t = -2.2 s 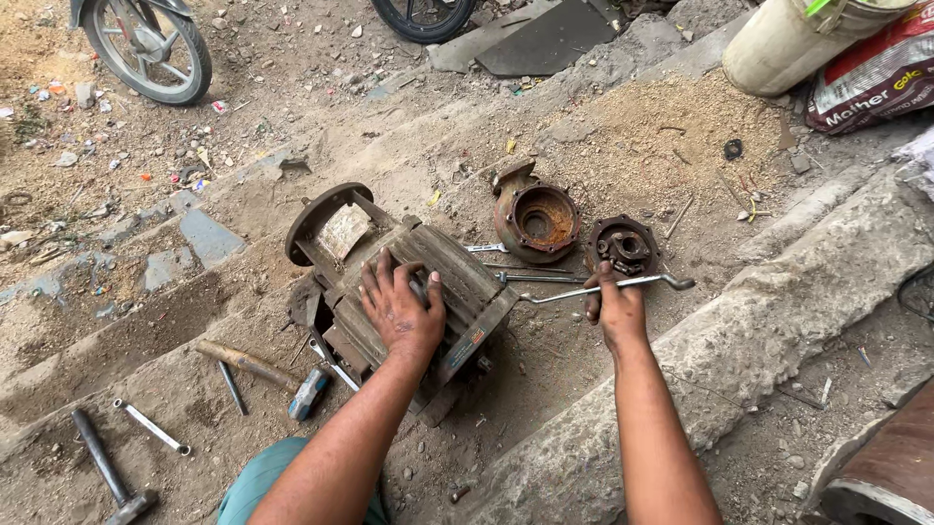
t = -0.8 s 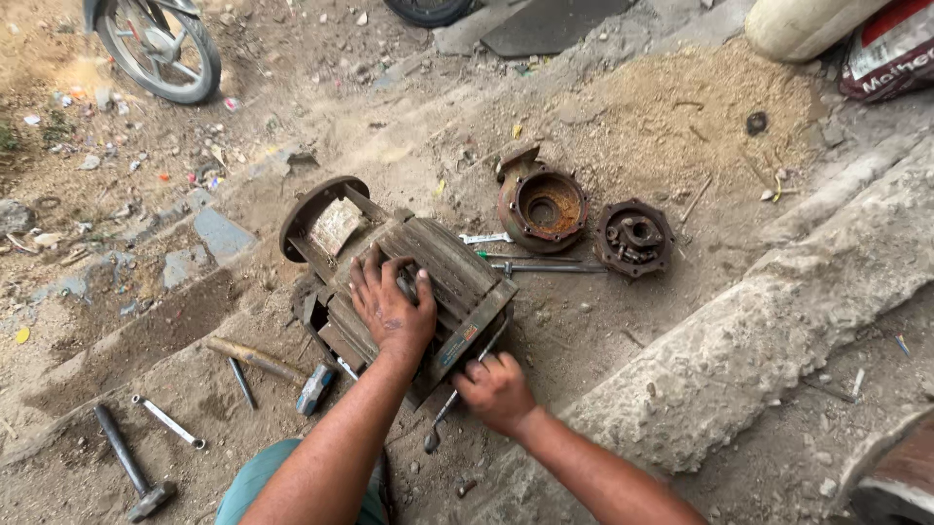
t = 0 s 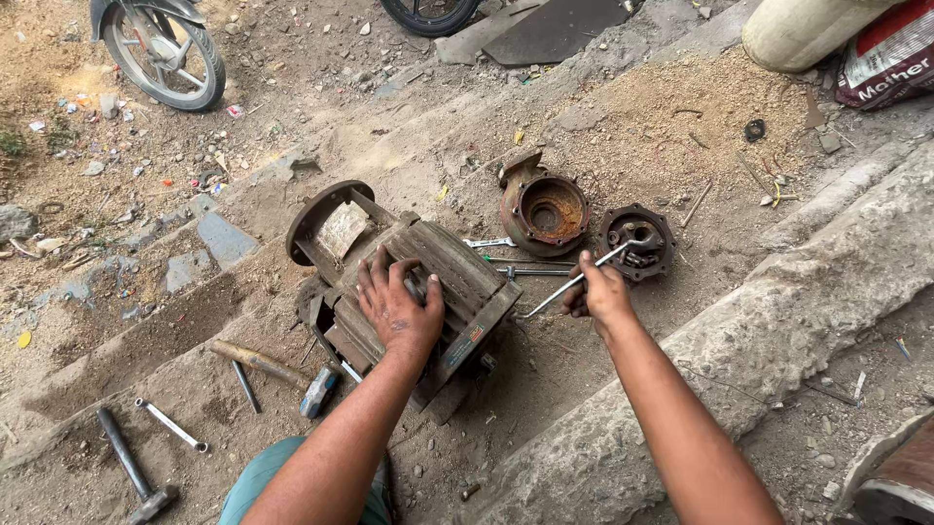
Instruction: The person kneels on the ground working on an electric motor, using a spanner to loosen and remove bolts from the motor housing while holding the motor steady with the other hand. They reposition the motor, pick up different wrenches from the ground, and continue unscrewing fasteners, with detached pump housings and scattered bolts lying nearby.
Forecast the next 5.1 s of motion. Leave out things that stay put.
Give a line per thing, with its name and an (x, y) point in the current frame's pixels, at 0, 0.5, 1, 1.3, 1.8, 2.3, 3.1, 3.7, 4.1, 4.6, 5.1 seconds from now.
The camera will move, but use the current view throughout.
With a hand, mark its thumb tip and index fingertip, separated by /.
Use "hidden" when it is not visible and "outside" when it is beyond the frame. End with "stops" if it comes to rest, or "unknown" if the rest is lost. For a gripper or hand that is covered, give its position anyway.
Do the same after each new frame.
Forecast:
long offset ring spanner: (587, 274) (575, 264) (579, 267) (565, 268) (473, 376) (481, 379) (472, 369) (513, 396) (609, 288) (594, 266) (581, 250)
right hand: (589, 254)/(576, 276) (583, 238)/(571, 259) (581, 248)/(567, 267) (548, 269)/(545, 281) (486, 364)/(476, 363) (488, 395)/(482, 389) (470, 376)/(472, 373) (509, 401)/(511, 390) (585, 282)/(576, 302) (582, 251)/(572, 271) (569, 235)/(564, 258)

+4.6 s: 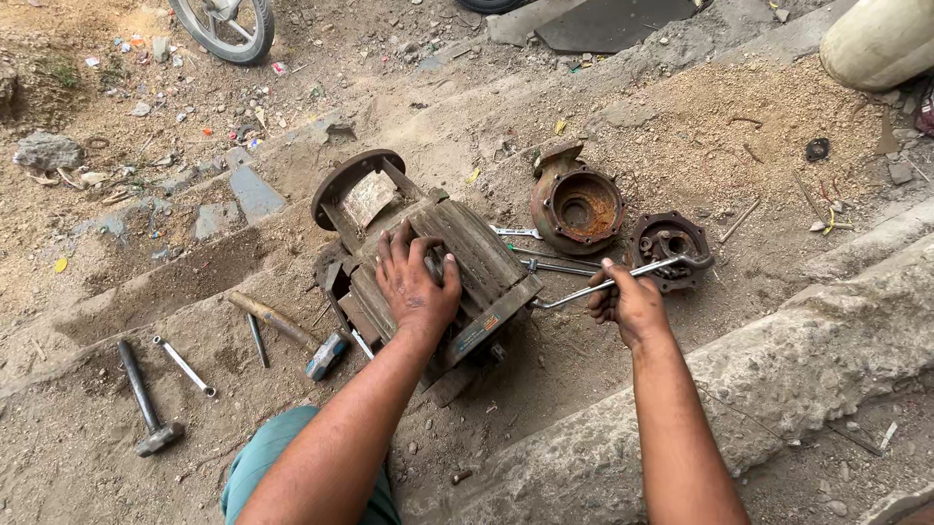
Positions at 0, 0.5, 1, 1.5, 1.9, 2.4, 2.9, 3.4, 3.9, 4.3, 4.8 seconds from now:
long offset ring spanner: (619, 280) (607, 261) (487, 375) (499, 364) (480, 362) (471, 364) (478, 361) (500, 372) (511, 381) (645, 356) (747, 357)
right hand: (608, 263)/(594, 282) (597, 243)/(588, 268) (491, 379)/(487, 374) (480, 389)/(490, 363) (471, 369)/(475, 354) (462, 373)/(464, 352) (465, 372)/(465, 357) (481, 383)/(482, 371) (501, 383)/(500, 361) (606, 377)/(614, 342) (695, 339)/(677, 355)

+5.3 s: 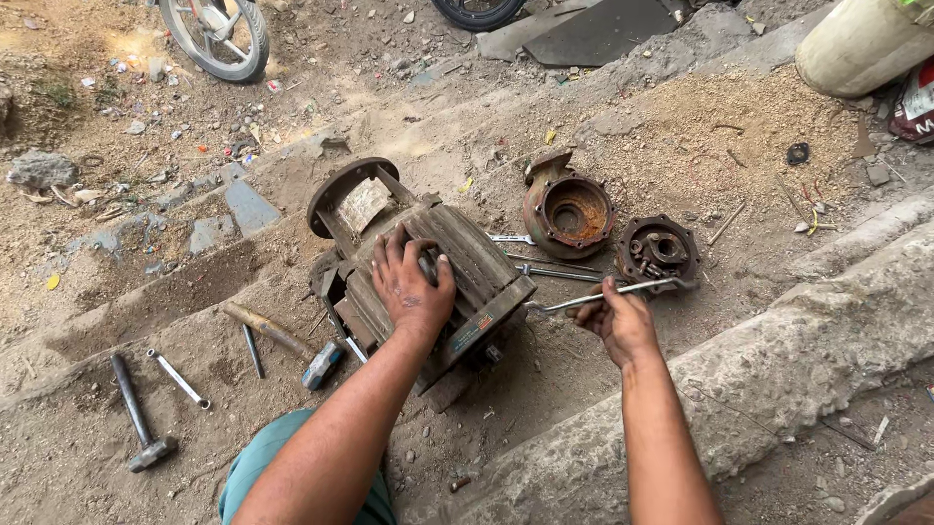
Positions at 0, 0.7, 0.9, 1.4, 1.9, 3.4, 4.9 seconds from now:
long offset ring spanner: (609, 295) (598, 268) (495, 356) (493, 365) (510, 379) (602, 277) (479, 369)
right hand: (607, 278)/(593, 293) (588, 256)/(576, 273) (507, 336)/(506, 331) (507, 377)/(491, 355) (507, 407)/(514, 362) (594, 276)/(582, 284) (491, 381)/(478, 363)

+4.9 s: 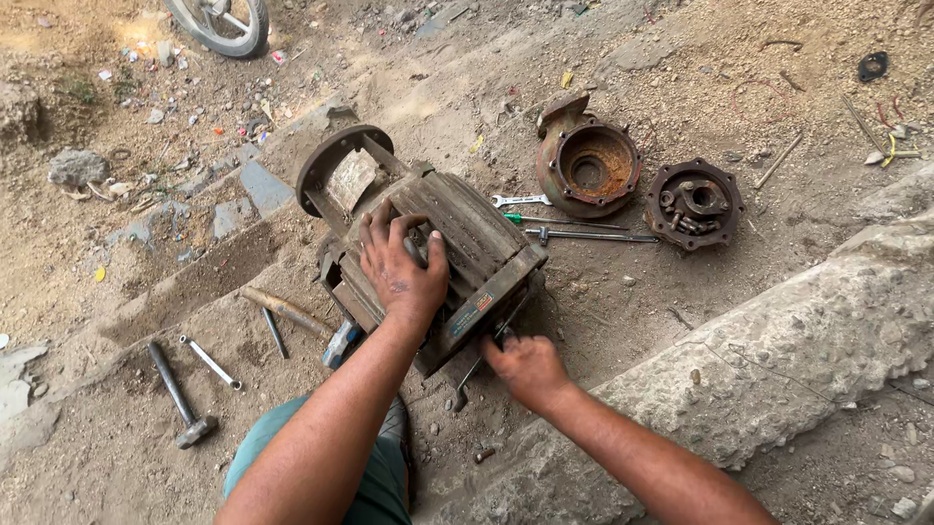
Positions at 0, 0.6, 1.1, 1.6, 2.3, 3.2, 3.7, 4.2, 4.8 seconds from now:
long offset ring spanner: (490, 346) (506, 338) (512, 341) (550, 298) (474, 338) (512, 337) (575, 275) (517, 323) (513, 346)
right hand: (503, 357)/(488, 340) (511, 367)/(502, 342) (499, 367)/(506, 342) (548, 308)/(553, 285) (455, 367)/(460, 361) (488, 367)/(494, 349) (582, 280)/(574, 268) (486, 347)/(486, 340) (493, 399)/(488, 383)

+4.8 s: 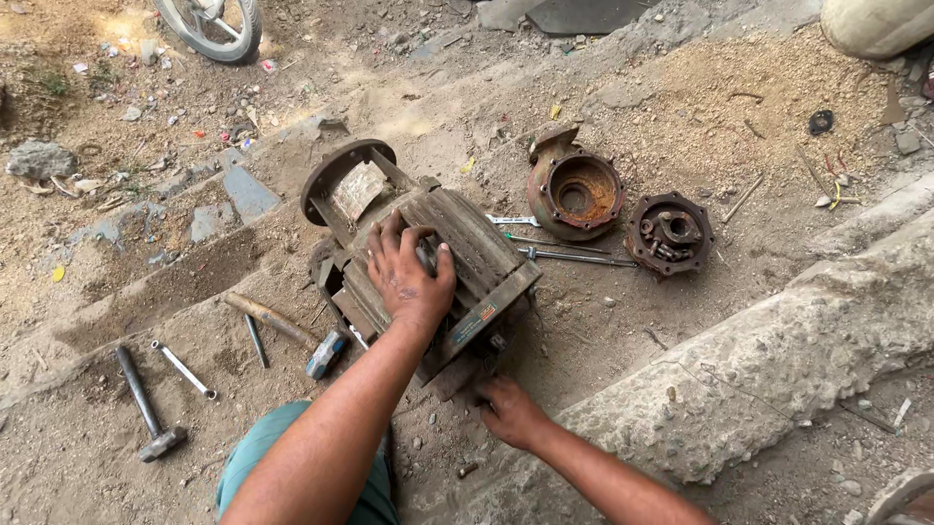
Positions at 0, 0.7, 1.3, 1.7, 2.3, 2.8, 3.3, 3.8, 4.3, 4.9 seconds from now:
long offset ring spanner: (502, 359) (559, 303) (489, 339) (513, 347) (602, 268) (537, 336) (520, 347) (584, 306) (566, 290) (593, 282)
left hand: (444, 252)/(430, 233) (444, 251)/(430, 233) (445, 249)/(432, 229) (444, 251)/(430, 230) (443, 252)/(430, 232) (444, 252)/(430, 231) (444, 251)/(429, 230) (446, 254)/(431, 233) (451, 258)/(426, 232) (448, 267)/(430, 256)
right hand: (482, 410)/(477, 394) (549, 303)/(551, 304) (469, 390)/(457, 382) (497, 418)/(479, 404) (584, 283)/(610, 243) (523, 327)/(528, 309) (496, 372)/(493, 358) (562, 312)/(552, 313) (530, 298)/(533, 295) (541, 309)/(551, 299)

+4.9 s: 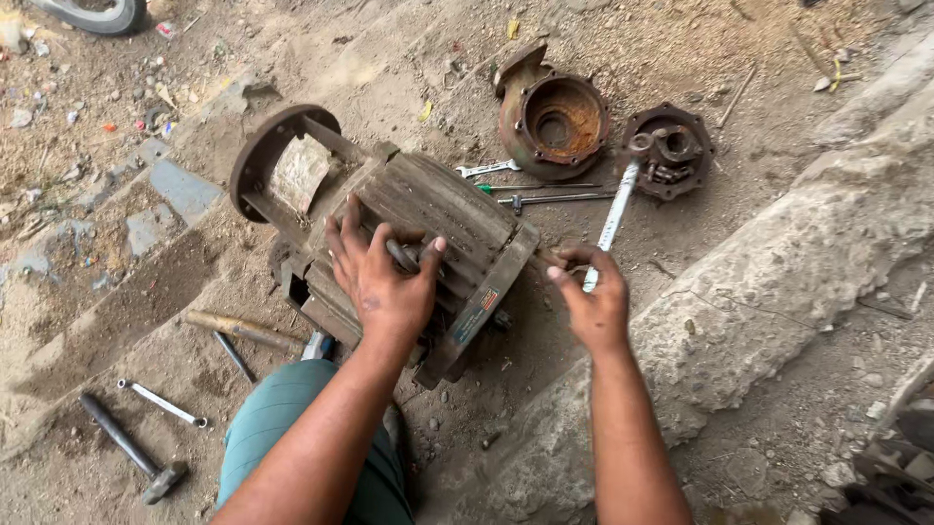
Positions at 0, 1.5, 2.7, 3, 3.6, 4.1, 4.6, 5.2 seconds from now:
long offset ring spanner: (610, 230) (475, 227) (458, 232) (490, 255) (459, 206) (433, 112) (446, 136) (418, 188)
left hand: (439, 248)/(415, 239) (316, 508)/(315, 500) outside outside outside outside outside outside
right hand: (554, 273)/(564, 258) (477, 281)/(472, 273) (452, 314)/(449, 301) (475, 306)/(474, 295) (475, 270)/(478, 261) (448, 213)/(446, 130) (443, 190)/(450, 186) (407, 209)/(433, 196)

